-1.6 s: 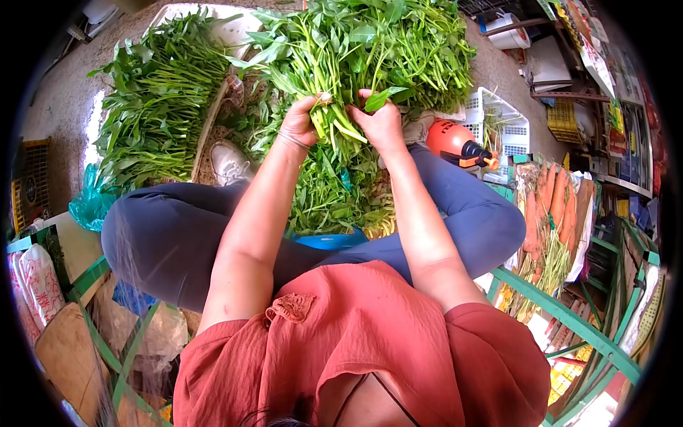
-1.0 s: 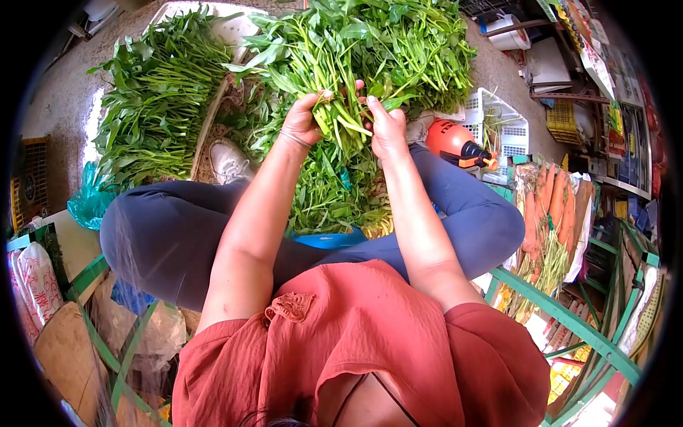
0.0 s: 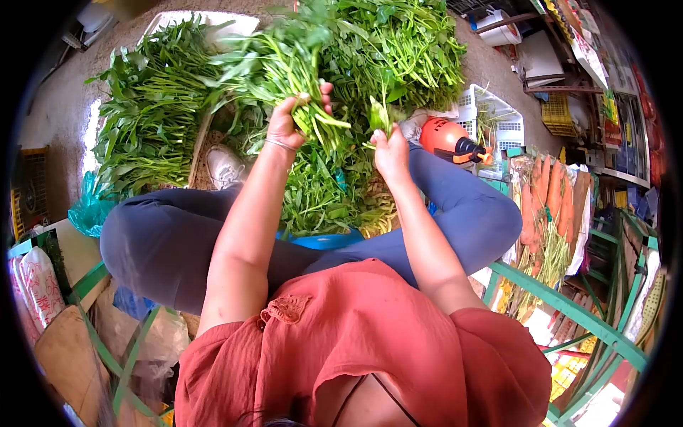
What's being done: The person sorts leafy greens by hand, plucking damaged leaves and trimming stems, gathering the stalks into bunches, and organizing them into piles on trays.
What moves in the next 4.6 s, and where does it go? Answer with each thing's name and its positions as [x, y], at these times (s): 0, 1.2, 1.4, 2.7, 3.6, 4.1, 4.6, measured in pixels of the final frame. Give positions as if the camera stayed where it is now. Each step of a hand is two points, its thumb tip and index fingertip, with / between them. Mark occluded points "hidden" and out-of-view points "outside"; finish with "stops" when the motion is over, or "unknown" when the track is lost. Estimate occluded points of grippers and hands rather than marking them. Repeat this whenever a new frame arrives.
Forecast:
thick bunch of water spinach: [288, 80] [275, 78] [283, 79] [299, 90] [295, 81] [290, 69] [286, 67]
left hand: [304, 94]/[322, 84] [275, 92]/[303, 78] [287, 95]/[318, 78] [317, 112]/[329, 102] [316, 102]/[328, 87] [310, 97]/[319, 92] [309, 84]/[318, 75]
right hand: [378, 131]/[379, 129] [338, 119]/[337, 116] [390, 96]/[380, 94] [383, 52]/[396, 62] [389, 87]/[387, 89] [350, 134]/[354, 139] [411, 27]/[419, 35]

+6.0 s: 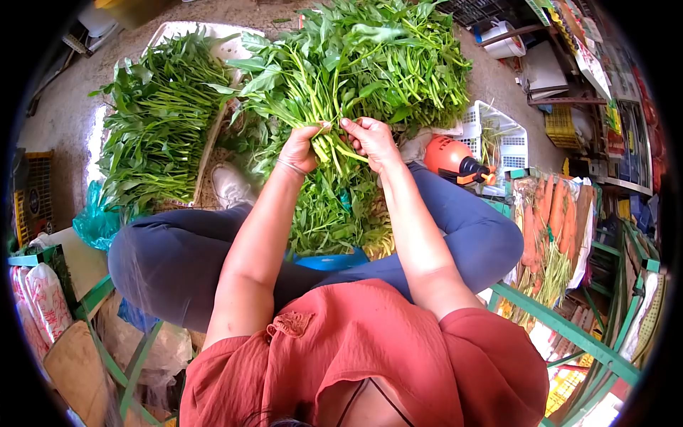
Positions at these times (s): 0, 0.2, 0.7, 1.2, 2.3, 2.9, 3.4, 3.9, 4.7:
thick bunch of water spinach: [304, 94] [304, 96] [302, 94] [261, 102] [294, 97] [307, 100] [318, 98] [303, 116] [274, 123]
left hand: [323, 125]/[331, 123] [324, 121]/[334, 116] [317, 118]/[330, 109] [277, 108]/[296, 91] [299, 124]/[315, 114] [317, 133]/[324, 130] [332, 151]/[335, 137] [315, 135]/[326, 134] [304, 104]/[313, 103]
right hand: [344, 121]/[349, 131] [351, 126]/[351, 134] [344, 82]/[343, 89] [359, 108]/[365, 107] [345, 115]/[328, 116] [335, 98]/[334, 109] [351, 112]/[347, 116] [331, 110]/[334, 123] [343, 210]/[348, 213]

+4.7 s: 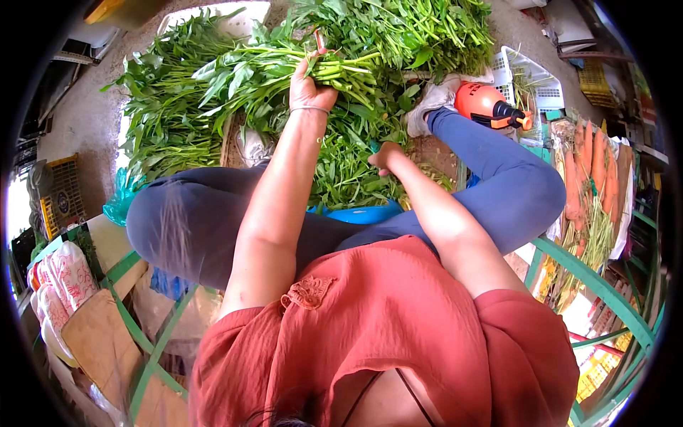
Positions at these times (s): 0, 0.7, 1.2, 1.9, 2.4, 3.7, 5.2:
thick bunch of water spinach: [283, 73] [280, 82] [279, 83] [285, 78] [303, 56] outside [187, 66]
small knife with teal handle: [374, 147] [347, 122] [336, 106] [351, 101] [364, 159] stops
left hand: [311, 51]/[321, 48] [315, 65]/[323, 64] [315, 68]/[323, 69] [316, 64]/[325, 61] [344, 69]/[355, 64] [232, 19]/[226, 11] [174, 93]/[154, 96]
right hand: [373, 160]/[379, 163] [341, 129]/[350, 133] [337, 118]/[344, 121] [347, 112]/[356, 114] [392, 88]/[402, 92] outside [179, 49]/[191, 28]

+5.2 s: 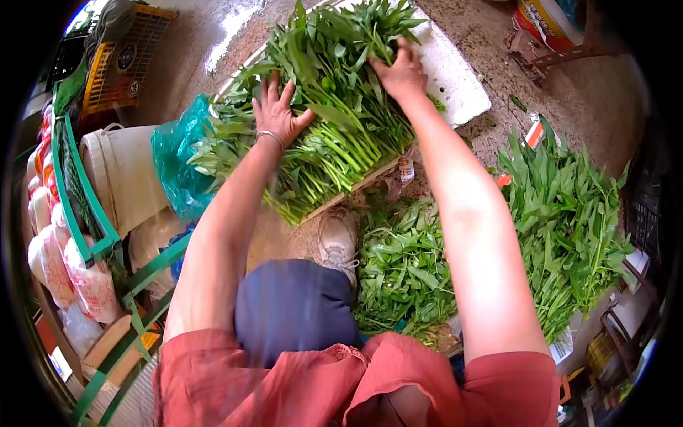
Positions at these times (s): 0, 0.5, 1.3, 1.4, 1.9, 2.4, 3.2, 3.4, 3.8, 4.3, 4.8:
thick bunch of water spinach: [357, 64] [397, 54] [397, 54] [397, 54] [397, 54] [397, 54] [397, 54] [397, 54] [397, 54] hidden hidden
slim bunch of long water spinach stalks: hidden hidden hidden hidden [591, 281] [594, 348] [513, 327] [506, 319] [513, 314] [497, 294] [489, 301]
left hand: [316, 110]/[291, 80] [252, 259]/[251, 231] outside outside [477, 368]/[473, 358] [491, 345]/[490, 337] [521, 330]/[520, 322] [517, 313]/[519, 306] [494, 318]/[491, 311] [490, 319]/[488, 302] [481, 308]/[486, 283]
right hand: [369, 56]/[405, 38] [454, 233]/[462, 225] [541, 339]/[539, 330] [578, 333]/[578, 327] [583, 311]/[592, 303] [578, 352]/[582, 346] [488, 347]/[496, 343] [503, 352]/[501, 349] [504, 342]/[509, 332] [486, 312]/[488, 303] [479, 320]/[475, 314]

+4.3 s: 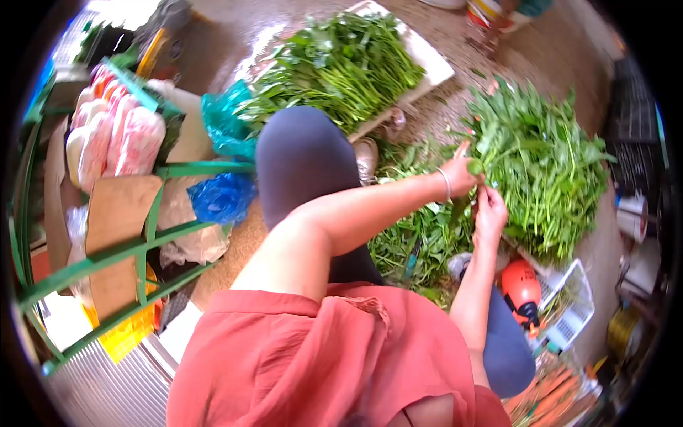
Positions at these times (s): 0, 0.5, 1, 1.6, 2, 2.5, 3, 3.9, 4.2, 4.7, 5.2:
slim bunch of long water spinach stalks: [482, 165] [478, 171] [462, 147] [454, 121] [462, 126] [485, 158] [485, 155] [468, 122] [477, 159] [469, 152] [458, 144]
left hand: [484, 183]/[478, 176] [472, 174]/[470, 158] [468, 142]/[472, 148] [459, 117]/[461, 123] [473, 131]/[471, 133] [495, 162]/[495, 160] [491, 171]/[490, 172] [483, 134]/[482, 135] [485, 178]/[485, 179] [470, 154]/[464, 156] [467, 135]/[466, 140]
right hand: [481, 187]/[481, 185] [476, 193]/[473, 193] [464, 214]/[465, 203] [449, 226]/[451, 227] [566, 209]/[563, 202] [458, 204]/[463, 204] [513, 158]/[503, 154] [434, 235]/[443, 233] [502, 167]/[491, 162] [459, 186]/[458, 192] [572, 179]/[575, 186]

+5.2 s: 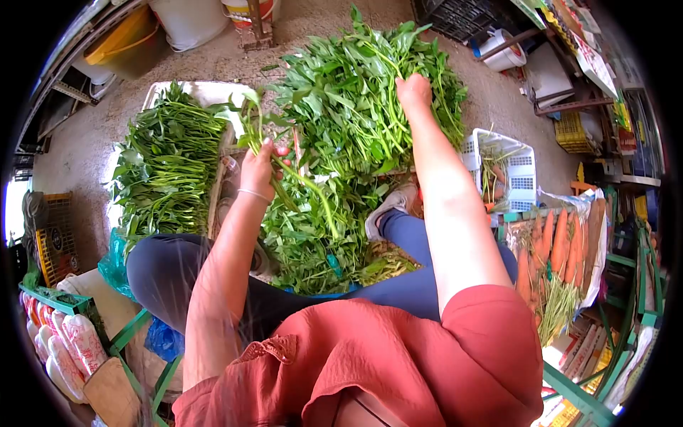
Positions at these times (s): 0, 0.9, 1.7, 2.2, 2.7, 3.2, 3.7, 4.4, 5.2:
slim bunch of long water spinach stalks: [269, 155] [292, 151] [271, 144] [298, 148] [251, 149] [276, 161] [256, 133] [272, 154] [321, 149]
left hand: [269, 141]/[274, 144] [300, 152]/[305, 153] [279, 142]/[281, 147] [310, 150]/[314, 151] [255, 133]/[260, 139] [283, 146]/[288, 149] [283, 141]/[284, 138] [290, 149]/[288, 146] [335, 149]/[335, 151]
right hand: [401, 81]/[411, 83] [312, 143]/[305, 148] [397, 115]/[403, 118] [320, 182]/[323, 177] [333, 207]/[333, 205] [377, 109]/[379, 112] [338, 244]/[343, 240] [386, 125]/[397, 127] [338, 181]/[347, 167]

